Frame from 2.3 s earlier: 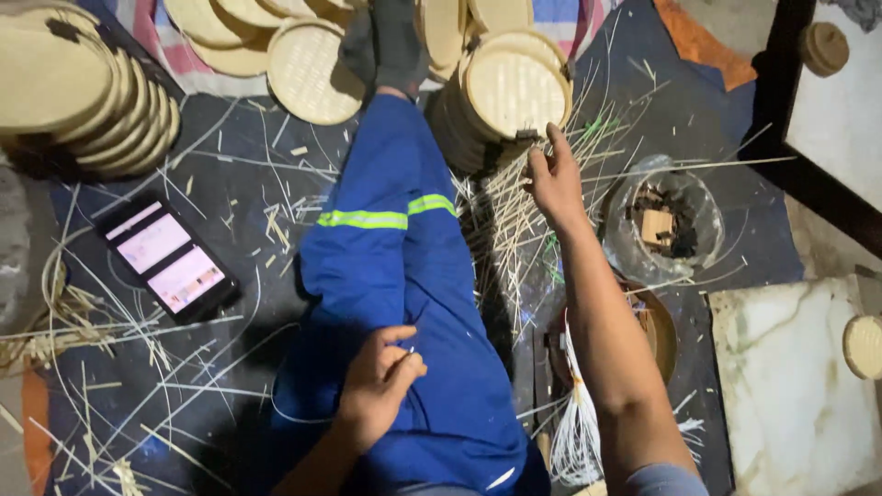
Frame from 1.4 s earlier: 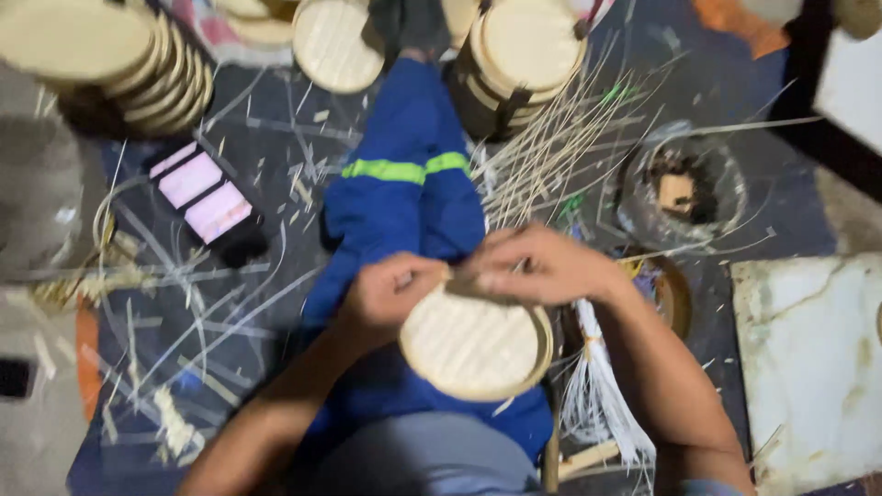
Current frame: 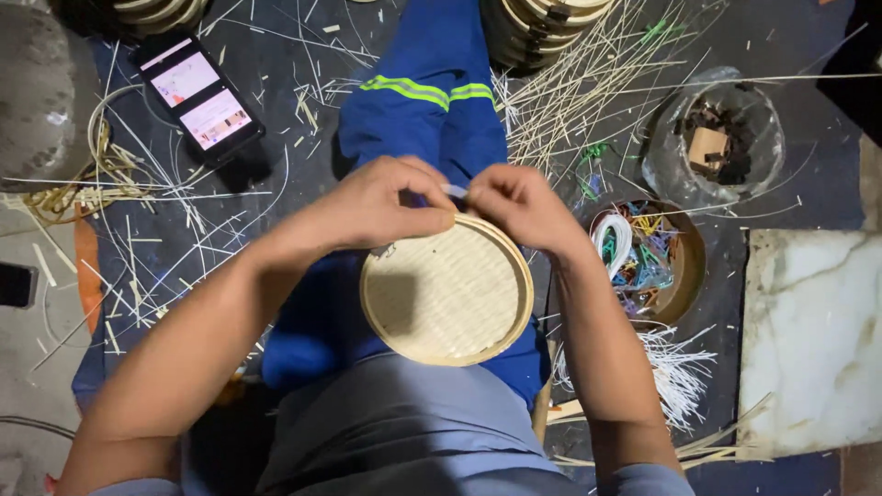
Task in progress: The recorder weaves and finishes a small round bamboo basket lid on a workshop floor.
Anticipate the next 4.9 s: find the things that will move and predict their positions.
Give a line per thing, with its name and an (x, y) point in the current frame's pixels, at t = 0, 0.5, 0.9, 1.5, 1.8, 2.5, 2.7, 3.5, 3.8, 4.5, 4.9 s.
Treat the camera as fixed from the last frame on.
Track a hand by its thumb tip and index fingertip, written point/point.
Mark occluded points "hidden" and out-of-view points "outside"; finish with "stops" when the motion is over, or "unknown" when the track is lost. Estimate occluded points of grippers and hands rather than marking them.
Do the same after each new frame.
round woven bamboo lid: (446, 291) (444, 286) (449, 283) (452, 286) (450, 287) (443, 293) (441, 291) (434, 265) (440, 267) (399, 134) (422, 190)
white plastic binding strip: (452, 190) (421, 151) (412, 153) (473, 68) (415, 111) (439, 96) (423, 115) (404, 154) (402, 151) (514, 189) (500, 243)
left hand: (444, 226)/(444, 224) (457, 204)/(467, 187) (450, 195)/(449, 199) (448, 218)/(448, 216) (447, 221)/(446, 218) (442, 222)/(442, 221) (443, 221)/(440, 220) (424, 186)/(425, 172) (432, 191)/(432, 171) (341, 70)/(323, 50) (417, 155)/(427, 129)
right hand: (474, 195)/(469, 200) (476, 216)/(469, 210) (501, 217)/(503, 217) (526, 111)/(519, 126) (477, 137)/(481, 149) (456, 151)/(460, 164) (446, 179)/(453, 189) (434, 249)/(447, 257) (451, 231)/(456, 234) (770, 329)/(764, 323) (729, 268)/(728, 256)

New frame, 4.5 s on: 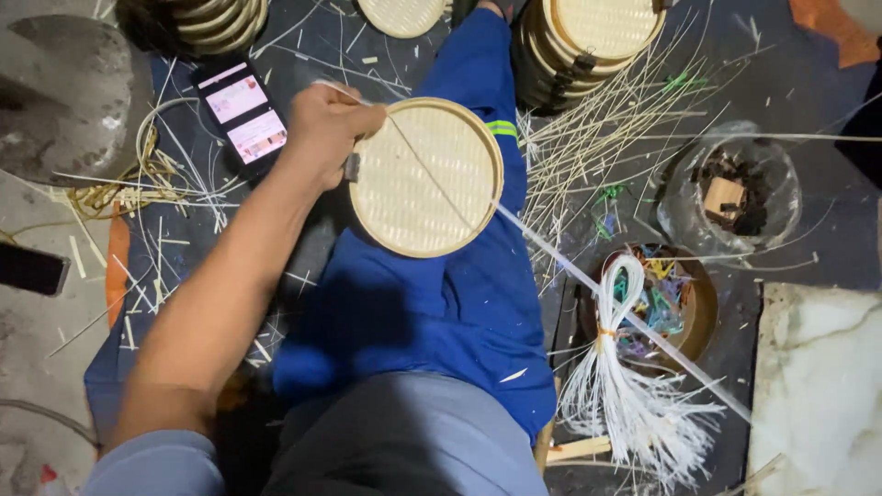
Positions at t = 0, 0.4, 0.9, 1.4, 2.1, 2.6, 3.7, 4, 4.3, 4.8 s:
round woven bamboo lid: (426, 178) (449, 230) (495, 273) (493, 273) (478, 262) (480, 263) (452, 252) (444, 261) (486, 303) (480, 318)
white plastic binding strip: (531, 234) (516, 284) (581, 306) (538, 315) (482, 255) (456, 300) (447, 212) (441, 230) (497, 244) (477, 239)
left hand: (381, 120)/(367, 103) (444, 198)/(455, 176) (493, 282)/(508, 249) (494, 281)/(508, 248) (470, 240)/(482, 206) (468, 236)/(472, 211) (428, 189)/(426, 167) (426, 194)/(425, 180) (498, 267)/(502, 248) (455, 283)/(482, 265)
right hand: (789, 393)/(782, 386) (743, 327)/(742, 315) (554, 262)/(559, 253) (533, 279)/(542, 254) (503, 270)/(502, 246) (474, 277)/(472, 280) (469, 275)/(482, 254) (466, 368)/(472, 366) (538, 256)/(530, 243) (502, 278)/(489, 269)

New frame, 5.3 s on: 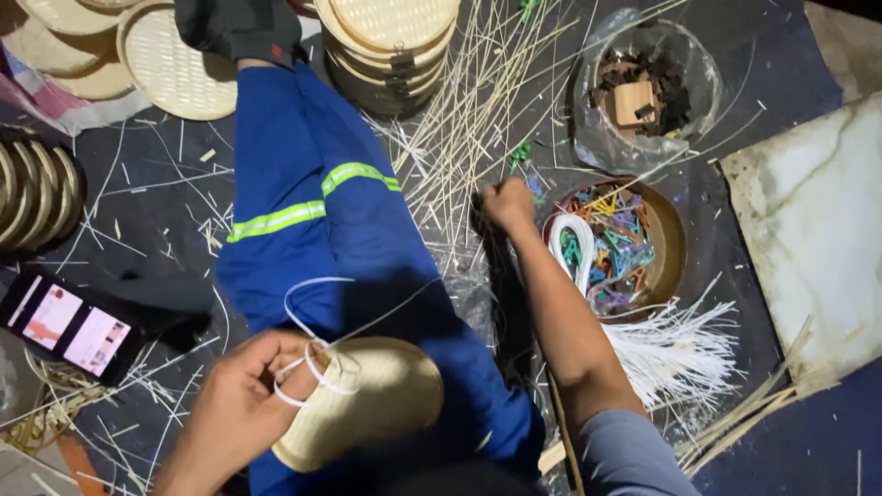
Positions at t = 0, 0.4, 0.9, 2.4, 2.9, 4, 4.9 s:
round woven bamboo lid: (356, 404) (357, 408) (354, 341) (357, 360) (351, 366) (355, 365) (360, 362)
white plastic binding strip: (311, 351) (309, 356) (303, 288) (337, 288) (332, 292) (353, 306) (354, 306)
thin bamboo strip: hidden hidden (687, 300) (502, 202) (475, 197) (371, 288) hidden
left hand: (318, 368)/(319, 354) (311, 378)/(315, 362) (300, 294)/(299, 290) (323, 287)/(332, 300) (318, 294)/(331, 304) (333, 309)/(336, 301) (342, 307)/(342, 301)
right hand: (485, 188)/(504, 191) (502, 195)/(505, 203) (720, 283)/(704, 289) (421, 235)/(409, 235) (402, 245)/(388, 245) (372, 302)/(382, 289) (370, 302)/(366, 298)

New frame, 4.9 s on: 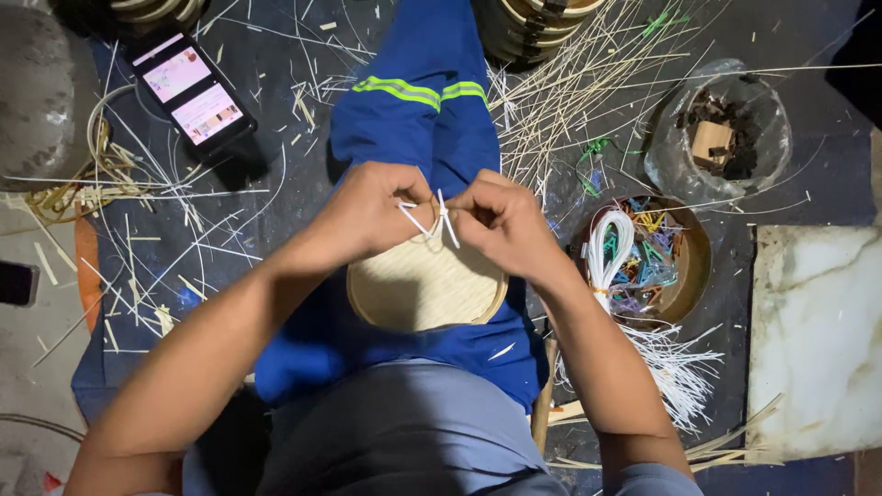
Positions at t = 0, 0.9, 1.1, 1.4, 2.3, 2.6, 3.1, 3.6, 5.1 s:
white plastic binding strip: (440, 218) (441, 227) (455, 238) (447, 238) (468, 233) (473, 241) (466, 268) (460, 150) (456, 182)
thin bamboo strip: hidden (489, 199) (491, 198) (491, 203) hidden hidden hidden hidden (558, 281)
left hand: (431, 213)/(428, 209) (431, 216)/(430, 215) (431, 213)/(430, 211) (437, 221)/(435, 217) (442, 222)/(439, 205) (439, 223)/(447, 205) (432, 217)/(431, 214) stops
right hand: (456, 219)/(452, 214) (476, 288)/(462, 273) (497, 332)/(496, 329) (465, 287)/(449, 256) (485, 247)/(465, 207) (460, 231)/(461, 229) (465, 250)/(460, 221) (453, 212)/(462, 201) (434, 269)/(431, 248)

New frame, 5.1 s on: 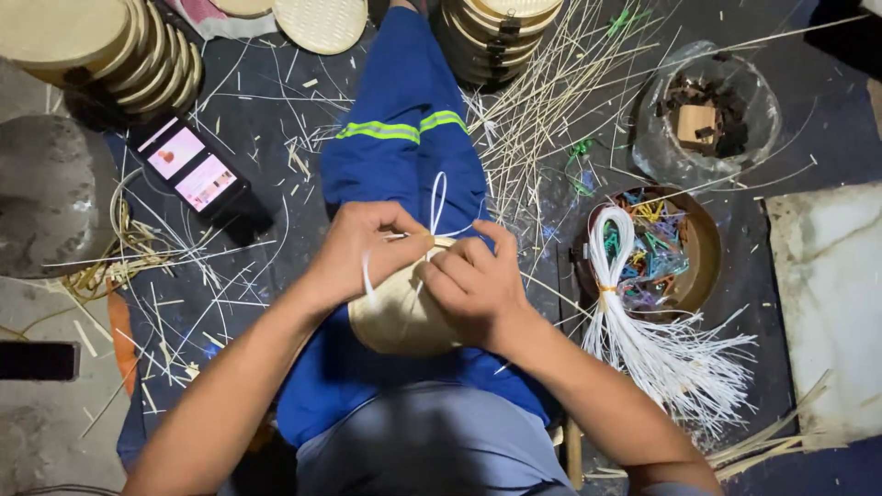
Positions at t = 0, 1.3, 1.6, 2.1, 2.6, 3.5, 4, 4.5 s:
round woven bamboo lid: (411, 296) (450, 300) (461, 251) (435, 245) (428, 243) (439, 236) (409, 219) (425, 230)
white plastic binding strip: (437, 207) (480, 422) (488, 386) (433, 397) (408, 408) (500, 108) (533, 286) (438, 281)
thin bamboo strip: (549, 288) (546, 324) hidden hidden hidden (491, 334) (493, 331) hidden
left hand: (427, 240)/(421, 239) (446, 268)/(448, 261) (452, 268)/(456, 252) (435, 278)/(410, 263) (430, 288)/(430, 285) (433, 279)/(433, 283) (406, 265)/(406, 266) (434, 284)/(430, 284)
right hand: (427, 290)/(420, 271) (468, 247)/(472, 248) (483, 243)/(485, 244) (455, 260)/(455, 259) (442, 272)/(443, 272) (495, 291)/(478, 269) (708, 330)/(712, 343) (437, 275)/(443, 271)

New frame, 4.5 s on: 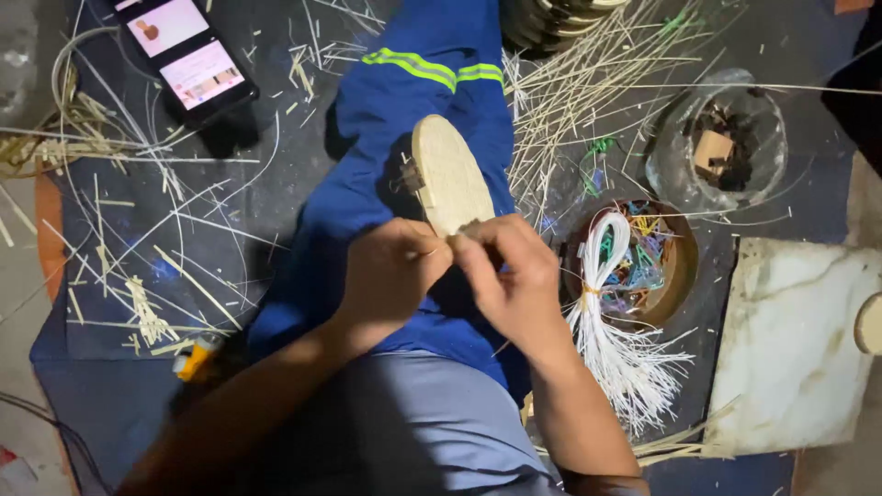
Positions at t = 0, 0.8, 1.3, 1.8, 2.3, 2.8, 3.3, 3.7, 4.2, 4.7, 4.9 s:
round woven bamboo lid: (452, 186) (461, 189) (468, 187) (468, 193) (475, 206) (493, 222) (535, 239) (544, 226) (448, 239) stops
white plastic binding strip: (455, 245) (461, 244) (479, 272) (472, 266) (465, 269) (492, 274) (608, 279) (613, 262) (543, 144) (493, 111) (491, 114)
thin bamboo strip: hidden hidden hidden hidden hidden hidden hidden hidden (569, 169) (512, 187) (508, 188)
left hand: (446, 246)/(439, 246) (448, 242)/(441, 248) (456, 244)/(450, 251) (452, 238)/(451, 245) (450, 230)/(441, 234) (478, 244)/(469, 228) (478, 188)/(472, 179) (545, 274)/(577, 256) (417, 190)/(438, 170) (428, 177)/(440, 172) (431, 176)/(445, 169)
right hand: (461, 240)/(468, 237) (478, 274)/(485, 270) (466, 302)/(483, 258) (479, 278)/(483, 271) (473, 286)/(479, 284) (504, 286)/(509, 276) (612, 284)/(612, 275) (623, 257)/(629, 253) (840, 245)/(853, 221) (520, 195)/(526, 185) (514, 197)/(515, 187)

